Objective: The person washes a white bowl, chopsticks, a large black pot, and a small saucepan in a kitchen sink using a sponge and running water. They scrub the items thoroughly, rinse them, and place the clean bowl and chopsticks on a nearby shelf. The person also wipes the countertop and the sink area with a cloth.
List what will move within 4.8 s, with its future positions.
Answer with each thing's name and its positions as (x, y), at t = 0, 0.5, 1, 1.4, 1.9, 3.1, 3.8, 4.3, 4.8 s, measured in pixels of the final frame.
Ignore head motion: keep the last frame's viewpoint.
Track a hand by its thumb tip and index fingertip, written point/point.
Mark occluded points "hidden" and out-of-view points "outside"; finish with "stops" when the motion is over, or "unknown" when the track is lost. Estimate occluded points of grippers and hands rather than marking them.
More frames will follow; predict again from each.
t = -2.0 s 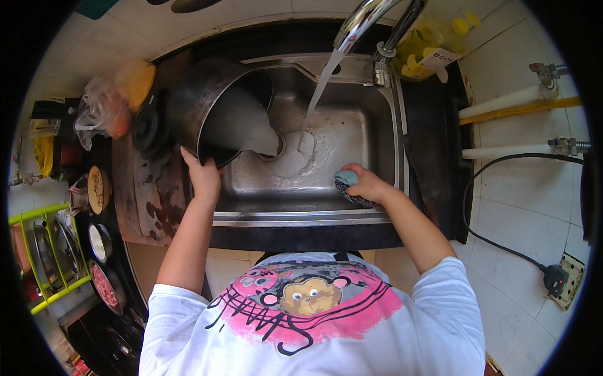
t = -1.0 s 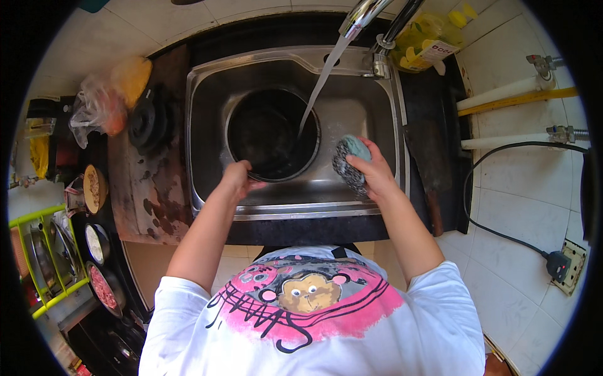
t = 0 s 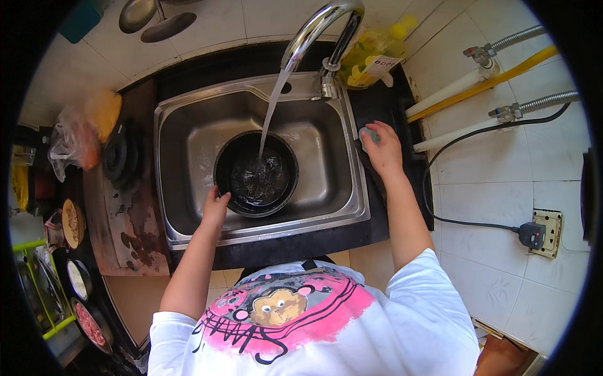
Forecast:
large black pot: (256, 174) (258, 173) (264, 172) (255, 162) (251, 161) (255, 155) (256, 156) (263, 152) (263, 153)
steel wool scourer: (273, 178) (260, 174) hidden hidden hidden hidden (249, 189) hidden hidden
left hand: (229, 191)/(216, 184) (232, 198)/(229, 199) (243, 199)/(251, 196) (235, 191)/(229, 182) (232, 186)/(220, 180) (230, 173)/(212, 164) (230, 182)/(233, 187) (247, 188)/(251, 189) (251, 189)/(253, 183)
right hand: (363, 133)/(369, 127) (260, 182)/(261, 173) (245, 169)/(245, 166) (245, 190)/(253, 184) (254, 180)/(253, 172) (248, 196)/(247, 188) (272, 197)/(255, 189) (282, 175)/(279, 171) (239, 182)/(235, 180)

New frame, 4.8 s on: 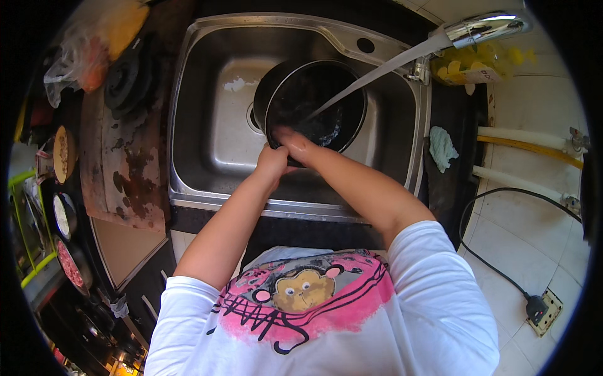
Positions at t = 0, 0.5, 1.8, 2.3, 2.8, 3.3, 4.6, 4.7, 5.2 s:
large black pot: (311, 111) (302, 121) (296, 121) (292, 120) (303, 123) (292, 121) (296, 125) stops
steel wool scourer: hidden hidden hidden hidden hidden (332, 166) (327, 128) (311, 134) hidden
left hand: (285, 148)/(289, 142) (266, 143)/(263, 130) (274, 146)/(261, 133) (264, 155)/(256, 141) (273, 151)/(249, 127) (250, 152)/(240, 114) (257, 149)/(249, 126) (256, 150)/(254, 132) (269, 157)/(267, 145)
right hand: (272, 136)/(266, 131) (320, 92)/(304, 79) (319, 100)/(304, 87) (292, 163)/(279, 155) (312, 123)/(307, 116) (319, 152)/(325, 164) (324, 131)/(343, 103) (311, 142)/(312, 120) (284, 155)/(279, 152)

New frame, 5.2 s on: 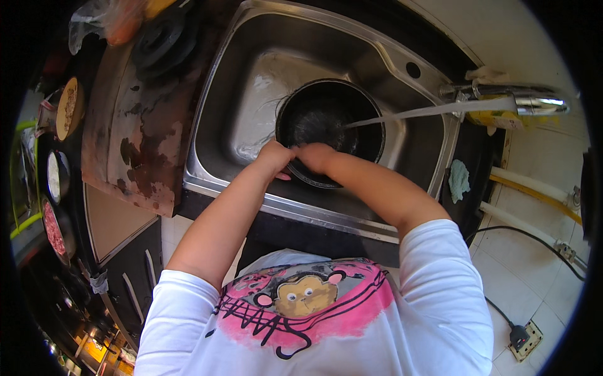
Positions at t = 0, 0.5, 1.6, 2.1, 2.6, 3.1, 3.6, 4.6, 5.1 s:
large black pot: (330, 133) (339, 140) (321, 119) (327, 115) (330, 114) (324, 118) (340, 121) (338, 124) (335, 109)
steel wool scourer: hidden hidden hidden (319, 132) (326, 136) (339, 136) (330, 144) (312, 163) (319, 151)
left hand: (293, 157)/(291, 143) (303, 158)/(308, 161) (285, 141)/(273, 116) (298, 132)/(285, 119) (305, 139)/(278, 121) (280, 123)/(270, 125) (311, 156)/(312, 152) (300, 122)/(286, 90) (309, 145)/(304, 148)
right hand: (305, 158)/(300, 154) (318, 176)/(316, 166) (291, 150)/(298, 135) (316, 145)/(317, 128) (335, 152)/(324, 140) (347, 153)/(337, 146) (356, 121)/(355, 106) (316, 181)/(315, 158) (331, 164)/(322, 152)

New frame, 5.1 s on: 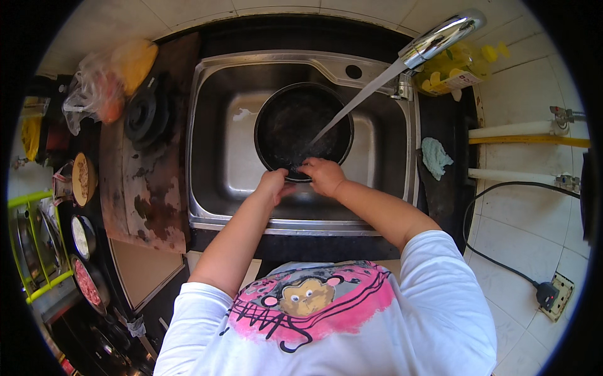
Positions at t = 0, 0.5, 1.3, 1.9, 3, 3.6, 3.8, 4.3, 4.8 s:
large black pot: (303, 131) (297, 147) (308, 147) (310, 147) (301, 144) (274, 148) (271, 147) (268, 162) (281, 179)
steel wool scourer: (298, 172) (299, 175) (302, 190) (306, 176) (342, 180) stops
chrome faucet handle: (402, 89) (402, 89) (402, 89) (402, 89) (402, 89) (402, 93) (391, 79) (403, 88) (403, 88)
left hand: (288, 169)/(288, 172) (262, 171)/(247, 151) (291, 182)/(262, 165) (294, 169)/(264, 161) (281, 132)/(283, 140) (224, 152)/(234, 149) (215, 158)/(227, 151) (217, 184)/(224, 163) (255, 214)/(244, 178)
right hand: (313, 180)/(302, 172) (312, 192)/(303, 184) (291, 175)/(286, 171) (306, 175)/(300, 165) (358, 165)/(359, 158) (386, 104)/(380, 102) (389, 89)/(380, 87) (373, 135)/(367, 133) (363, 137)/(357, 135)

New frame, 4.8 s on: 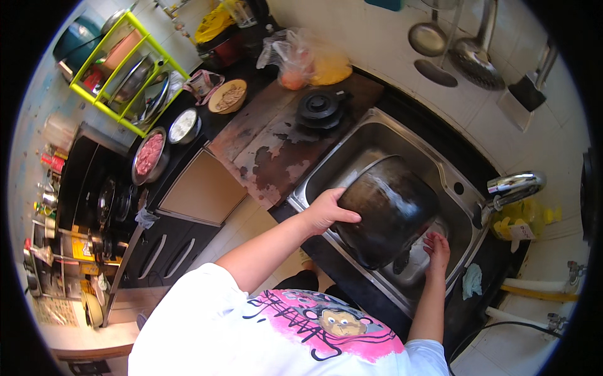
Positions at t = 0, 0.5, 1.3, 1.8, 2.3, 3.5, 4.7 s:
large black pot: (386, 212) (356, 206) (296, 143) (167, 167) (120, 255) (76, 294) (73, 266)
left hand: (358, 219)/(364, 196) (319, 251)/(315, 249) (189, 256)/(185, 242) (154, 246)/(151, 236) (138, 284)/(141, 284) (89, 315)/(89, 315) (92, 273)/(94, 272)
right hand: (437, 236)/(433, 233) (415, 228)/(401, 239) (322, 177)/(309, 181) (184, 172)/(188, 177) (127, 241)/(133, 244) (78, 283)/(82, 284) (73, 263)/(76, 264)

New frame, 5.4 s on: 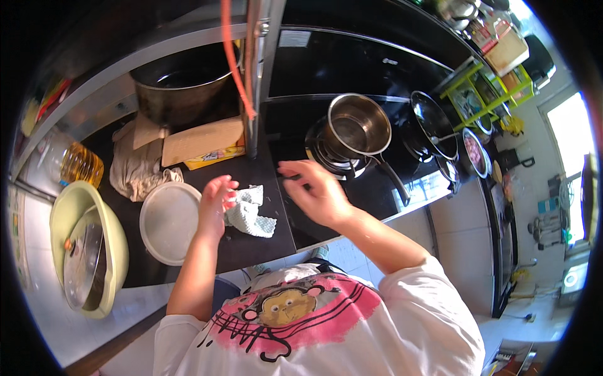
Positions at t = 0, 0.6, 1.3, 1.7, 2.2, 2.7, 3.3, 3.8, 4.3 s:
small steel saucepan with black handle: (358, 127) (368, 129) (452, 220) (457, 245) (488, 249) (508, 256) (514, 251) (500, 248) (499, 250)
pale blue-white wiping rag: (249, 211) (256, 208) (355, 190) (412, 182) (431, 192) hidden hidden hidden hidden
left hand: (225, 179)/(229, 177) (261, 212)/(253, 196) (359, 208)/(352, 189) (416, 192)/(411, 176) (447, 236)/(447, 233) (497, 267)/(493, 270) (512, 256)/(511, 256) (500, 247)/(501, 244) (504, 253)/(502, 252)
right hand: (291, 182)/(289, 162) (388, 187)/(392, 184) (453, 269)/(454, 264) (454, 288)/(454, 285) (479, 282)/(480, 281) (498, 276)/(497, 279) (506, 275)/(506, 275) (502, 280)/(500, 280) (489, 274)/(489, 275)

